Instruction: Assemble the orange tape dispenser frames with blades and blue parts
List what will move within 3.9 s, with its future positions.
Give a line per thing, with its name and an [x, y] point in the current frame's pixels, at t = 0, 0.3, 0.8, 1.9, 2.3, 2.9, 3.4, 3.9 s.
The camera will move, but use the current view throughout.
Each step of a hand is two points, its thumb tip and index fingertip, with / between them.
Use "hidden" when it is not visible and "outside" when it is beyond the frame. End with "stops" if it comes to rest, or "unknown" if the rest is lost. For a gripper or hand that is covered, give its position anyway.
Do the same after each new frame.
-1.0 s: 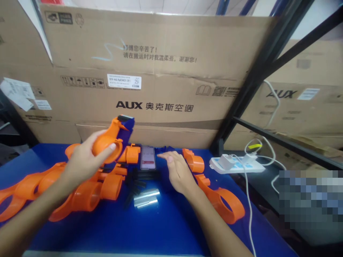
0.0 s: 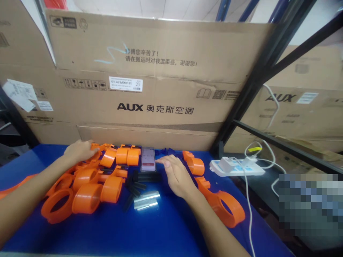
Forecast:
orange tape dispenser frame: [92, 151] [91, 148] [122, 142] [138, 176] [139, 179] stops
left hand: [101, 146]/[96, 143] [97, 144]/[93, 141] [124, 144]/[119, 138] [138, 158]/[138, 167] [139, 160]/[139, 169] stops
right hand: [165, 160]/[154, 162] [164, 160]/[154, 162] [166, 156]/[160, 148] [154, 190]/[155, 186] [154, 194]/[153, 196] [155, 195]/[157, 196] [156, 192]/[155, 195] [157, 195]/[157, 196]

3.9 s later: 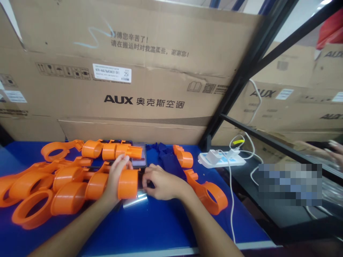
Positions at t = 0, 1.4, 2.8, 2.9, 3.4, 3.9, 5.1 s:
orange tape dispenser frame: [128, 175] [129, 176] [130, 178] [130, 176] [128, 177] hidden [133, 183]
thin metal blade: hidden [149, 155] [152, 148] [152, 148] [151, 150] [150, 153] [139, 152]
right hand: [146, 190]/[147, 191] [152, 154]/[153, 160] [155, 149]/[158, 152] [154, 150]/[157, 153] [151, 154]/[154, 157] [151, 156]/[154, 161] [148, 156]/[145, 158]

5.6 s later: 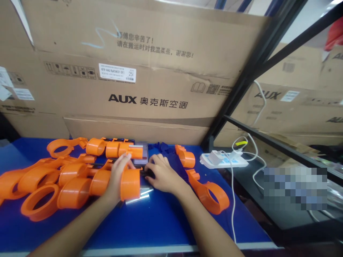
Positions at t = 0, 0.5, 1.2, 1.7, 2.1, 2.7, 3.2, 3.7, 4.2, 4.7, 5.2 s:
orange tape dispenser frame: [130, 176] [135, 179] [141, 186] [138, 188] [138, 193] [140, 195] [137, 187] [139, 188] stops
glossy black blade guard: [150, 172] [158, 153] [147, 155] [139, 158] [140, 160] [143, 162] [136, 156] stops
blue plastic side plate: hidden hidden hidden hidden [163, 149] [162, 150] [157, 151] [152, 153] [147, 156] stops
left hand: [131, 153]/[130, 167] [136, 157]/[135, 167] [144, 163]/[144, 161] [136, 156]/[139, 165] [141, 159]/[139, 166] [143, 161]/[141, 170] [136, 154]/[137, 166] [141, 159]/[138, 162] stops
right hand: [148, 176]/[146, 172] [154, 155]/[153, 153] [149, 160]/[147, 152] [151, 162]/[145, 154] [163, 151]/[164, 142] [161, 153]/[160, 152] [154, 150]/[155, 146] [151, 155]/[158, 153] [146, 158]/[145, 154] [147, 161]/[143, 150] [149, 165]/[145, 148]

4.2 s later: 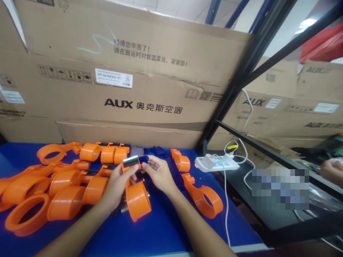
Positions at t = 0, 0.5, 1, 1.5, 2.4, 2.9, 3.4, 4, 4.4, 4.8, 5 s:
orange tape dispenser frame: [137, 193] [137, 195] [136, 195] [135, 194] [130, 210] [133, 205] [134, 204] [135, 193] stops
blue plastic side plate: [144, 161] [143, 162] [143, 162] [141, 162] [148, 176] [140, 173] [138, 172] [132, 162] stops
left hand: [137, 164]/[134, 167] [139, 165]/[137, 166] [138, 164]/[136, 169] [137, 164]/[134, 171] [145, 183]/[144, 162] [147, 175]/[147, 163] [147, 172]/[147, 162] [136, 162]/[139, 163] [136, 161]/[142, 166] [137, 162]/[140, 164] [136, 161]/[139, 162]
right hand: [142, 163]/[141, 159] [144, 166]/[140, 154] [146, 170]/[142, 152] [145, 172]/[142, 153] [147, 165]/[139, 158] [141, 167]/[143, 163] [142, 164]/[142, 161] [157, 156]/[157, 154] [159, 167]/[159, 164] [162, 168]/[159, 164] [163, 167]/[159, 163]

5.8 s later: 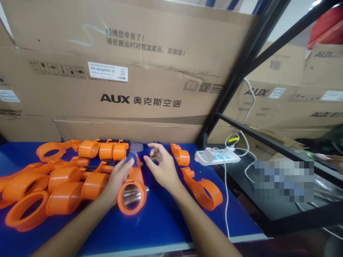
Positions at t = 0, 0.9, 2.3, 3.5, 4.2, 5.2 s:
orange tape dispenser frame: [132, 190] [146, 173] [125, 158] [139, 169] [141, 159] [137, 151]
blue plastic side plate: [146, 153] [144, 153] [140, 163] [140, 150] hidden hidden
left hand: [135, 159]/[138, 156] [132, 158]/[129, 154] [133, 159]/[123, 147] [141, 174]/[124, 143] [127, 157]/[120, 143] [67, 141]/[59, 133]
right hand: [147, 155]/[147, 146] [148, 159]/[144, 150] [141, 169]/[136, 153] [147, 152]/[145, 164] [145, 156]/[143, 147] [148, 147]/[141, 153]

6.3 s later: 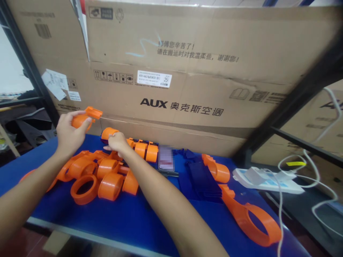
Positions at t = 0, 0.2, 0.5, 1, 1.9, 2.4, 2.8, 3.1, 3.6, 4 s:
orange tape dispenser frame: [109, 136] [105, 139] [109, 146] stops
orange tape dispenser frame: [85, 119] [91, 121] [109, 125] [168, 150] [166, 172] [164, 176] [164, 176] [164, 176] [165, 176] [166, 184]
left hand: [90, 118]/[83, 111] [97, 121]/[92, 114] [113, 124]/[109, 118] [172, 153]/[166, 142] [166, 162]/[161, 160] [164, 158]/[159, 164] [164, 157]/[158, 162] [164, 158]/[159, 162] [165, 158]/[160, 163] [164, 156]/[162, 164]
right hand: [105, 132]/[106, 134] [103, 139]/[105, 141] [127, 125]/[129, 124] [176, 132]/[175, 134] [175, 178]/[175, 180] [173, 192]/[173, 195] [176, 191]/[174, 194] [177, 193]/[175, 195] [167, 192]/[165, 193] [184, 165]/[182, 167]

